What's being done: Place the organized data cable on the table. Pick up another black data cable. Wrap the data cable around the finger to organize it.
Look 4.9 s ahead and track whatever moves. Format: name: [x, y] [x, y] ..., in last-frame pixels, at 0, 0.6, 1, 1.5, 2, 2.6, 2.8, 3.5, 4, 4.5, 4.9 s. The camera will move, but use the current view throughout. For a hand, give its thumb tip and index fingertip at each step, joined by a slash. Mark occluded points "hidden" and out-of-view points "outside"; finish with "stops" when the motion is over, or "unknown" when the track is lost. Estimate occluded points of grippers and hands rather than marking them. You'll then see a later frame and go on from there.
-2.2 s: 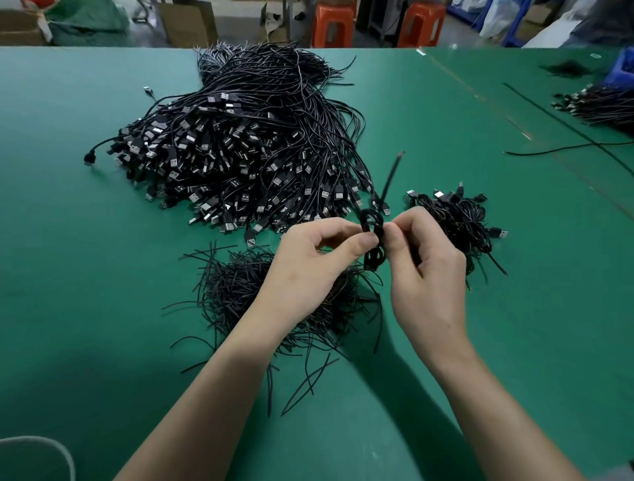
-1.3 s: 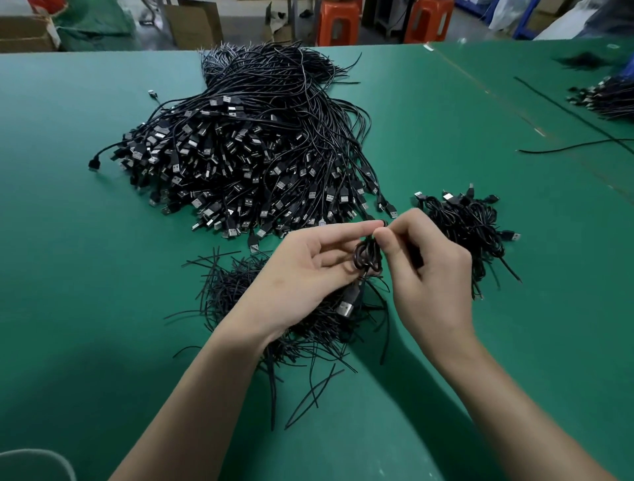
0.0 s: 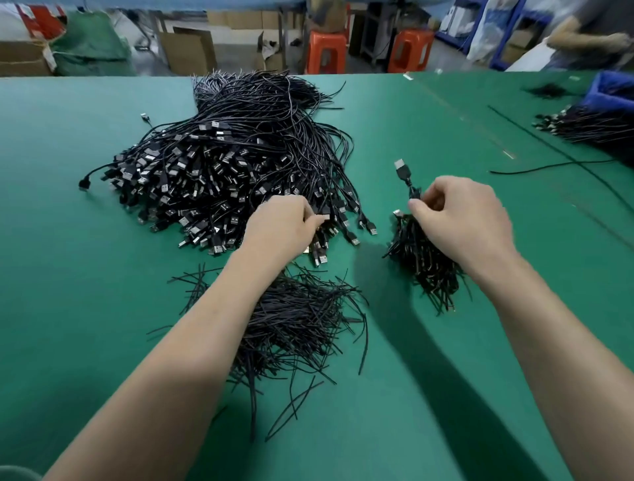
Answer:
black USB data cable: [321, 219] [342, 231] [356, 280] [373, 263] [337, 269] [357, 210] [343, 273] [350, 224] [336, 251] [326, 266] [322, 267]
left hand: [324, 212]/[308, 224] [343, 243]/[327, 256] [308, 245]/[315, 238] [338, 245]/[350, 248] [308, 200]/[303, 238] [332, 227]/[324, 243] [326, 216]/[316, 231] [324, 249]/[317, 254] [324, 237]/[307, 184] [326, 229]/[326, 244] [321, 224]/[324, 237]
right hand: [416, 199]/[423, 212] [349, 193]/[339, 232] [352, 215]/[341, 225] [368, 178]/[331, 172] [329, 216]/[304, 288] [340, 210]/[330, 255] [333, 228]/[296, 281] [336, 230]/[327, 256] [324, 252]/[312, 283] [324, 244]/[310, 258] [324, 241]/[327, 260]

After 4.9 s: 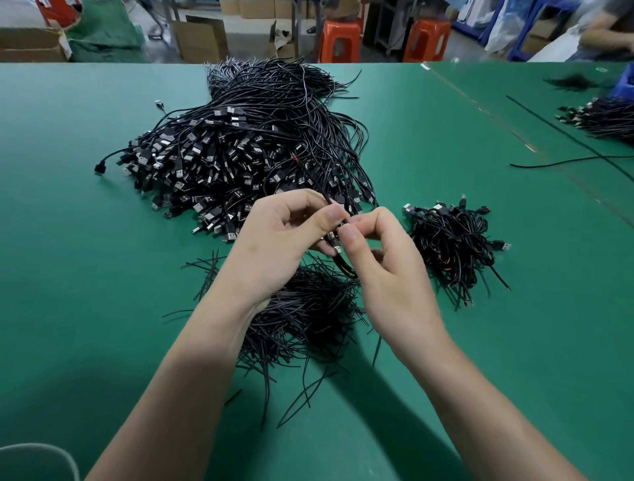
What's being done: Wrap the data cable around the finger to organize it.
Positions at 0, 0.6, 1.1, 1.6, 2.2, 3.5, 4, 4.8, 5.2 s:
black USB data cable: [340, 254] [344, 240] [341, 250] [332, 267] [332, 283] [361, 232] [341, 233] [363, 236] [350, 251]
left hand: [340, 210]/[342, 224] [343, 214]/[348, 227] [349, 192]/[324, 191] [337, 247]/[313, 275] [335, 264]/[320, 300] [346, 229]/[322, 255] [344, 221]/[341, 259] [315, 278]/[313, 283] [303, 288]/[302, 291]
right hand: [343, 228]/[345, 247] [327, 250]/[329, 276] [333, 254]/[362, 268] [325, 271]/[347, 271] [330, 277]/[344, 283] [360, 223]/[337, 250] [339, 230]/[329, 269] [362, 248]/[364, 279] [351, 263]/[351, 291]

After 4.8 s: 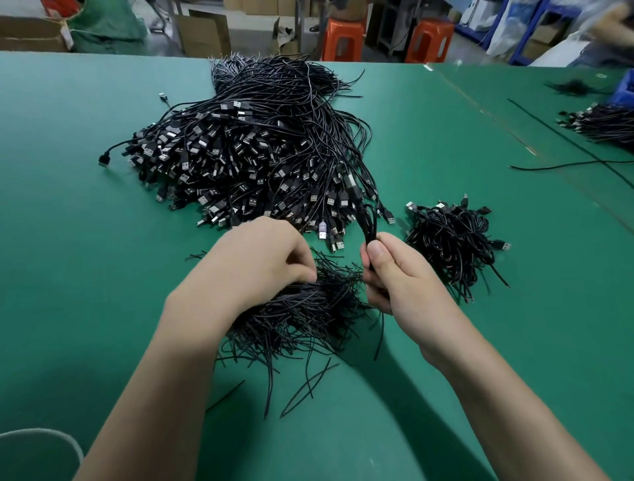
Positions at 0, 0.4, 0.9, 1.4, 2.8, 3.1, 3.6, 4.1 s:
black USB data cable: [369, 230] [356, 245] [356, 233] [393, 215] [370, 226] [371, 224] [367, 220] [350, 225]
black twist tie: hidden hidden [323, 243] [367, 249] [363, 232] [379, 232] [386, 231] [373, 222]
left hand: [321, 271]/[318, 276] [307, 282]/[307, 284] [326, 213]/[329, 212] [361, 233]/[363, 247] [359, 234]/[362, 233] [365, 232]/[365, 231] [366, 227]/[363, 243] [360, 221]/[361, 239]
right hand: [368, 242]/[370, 272] [356, 256]/[357, 284] [355, 248]/[341, 270] [387, 222]/[369, 242] [366, 236]/[363, 263] [367, 236]/[364, 267] [363, 239]/[360, 271] [362, 231]/[357, 239]

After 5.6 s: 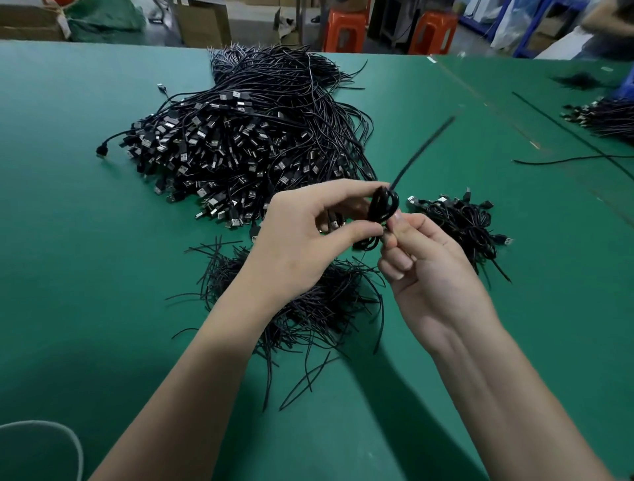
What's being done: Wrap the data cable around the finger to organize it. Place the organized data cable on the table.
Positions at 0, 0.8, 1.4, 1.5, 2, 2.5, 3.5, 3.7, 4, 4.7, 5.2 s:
black USB data cable: [379, 213] [381, 230] [386, 228] [377, 241] [390, 233] [370, 248] [374, 228] [398, 231] hidden hidden hidden
black USB data cable: hidden hidden hidden hidden hidden hidden hidden hidden [293, 210] [361, 243] [472, 189]
left hand: [373, 226]/[382, 185] [379, 247]/[384, 221] [367, 207]/[381, 228] [371, 222]/[376, 227] [384, 239]/[397, 217] [370, 226]/[371, 247] [370, 227]/[359, 215] [361, 224]/[366, 220] [300, 209]/[284, 205] [363, 237]/[362, 254] [368, 237]/[382, 235]
right hand: [384, 216]/[394, 224] [395, 211]/[404, 226] [396, 219]/[408, 226] [390, 210]/[397, 224] [386, 231]/[400, 227] [379, 217]/[389, 228] [392, 216]/[383, 213] [389, 210]/[395, 215] [443, 190]/[466, 174] [359, 246]/[333, 224] [471, 153]/[452, 210]

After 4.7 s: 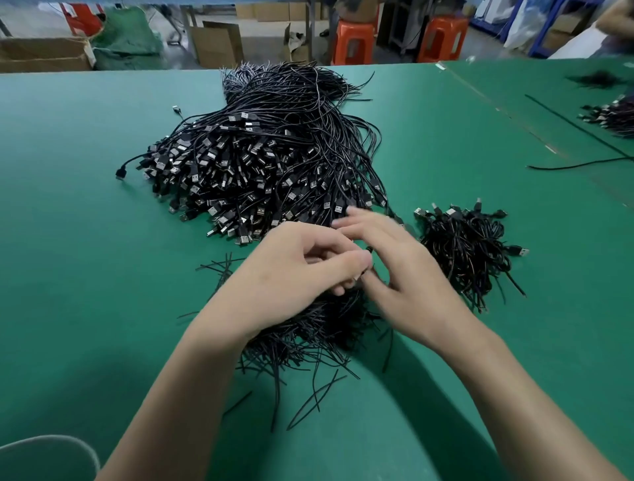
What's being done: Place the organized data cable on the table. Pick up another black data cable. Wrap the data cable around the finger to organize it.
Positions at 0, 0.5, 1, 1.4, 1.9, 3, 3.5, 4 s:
black USB data cable: [365, 264] [475, 210] [361, 271] [391, 234] [409, 200] [434, 199] [363, 263] [367, 241]
left hand: [366, 258]/[365, 275] [371, 257]/[387, 253] [359, 246]/[349, 254] [365, 220]/[382, 200] [373, 253]/[371, 268] [381, 254]/[375, 276] [336, 238]/[327, 263] [346, 217]/[369, 228]
right hand: [364, 264]/[337, 243] [472, 175]/[451, 235] [352, 253]/[316, 309] [404, 204]/[348, 201] [448, 162]/[436, 198] [432, 167]/[414, 182] [345, 256]/[322, 292] [359, 235]/[334, 264]

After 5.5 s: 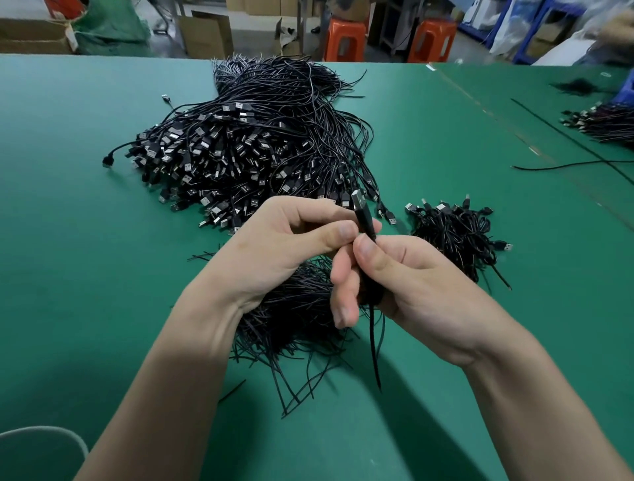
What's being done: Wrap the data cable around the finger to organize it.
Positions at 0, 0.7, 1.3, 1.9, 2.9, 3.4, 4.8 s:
black USB data cable: [369, 268] [365, 261] [355, 247] [355, 247] [359, 239] [359, 236] [374, 244]
left hand: [352, 228]/[372, 228] [359, 215]/[362, 236] [361, 203]/[363, 209] [357, 205]/[363, 212] [369, 208]/[379, 211] [365, 230]/[370, 221] [301, 253]/[301, 258]
right hand: [355, 238]/[333, 279] [365, 226]/[343, 253] [360, 237]/[347, 266] [351, 238]/[320, 265] [366, 228]/[348, 260] [360, 239]/[360, 269] [376, 249]/[367, 278]

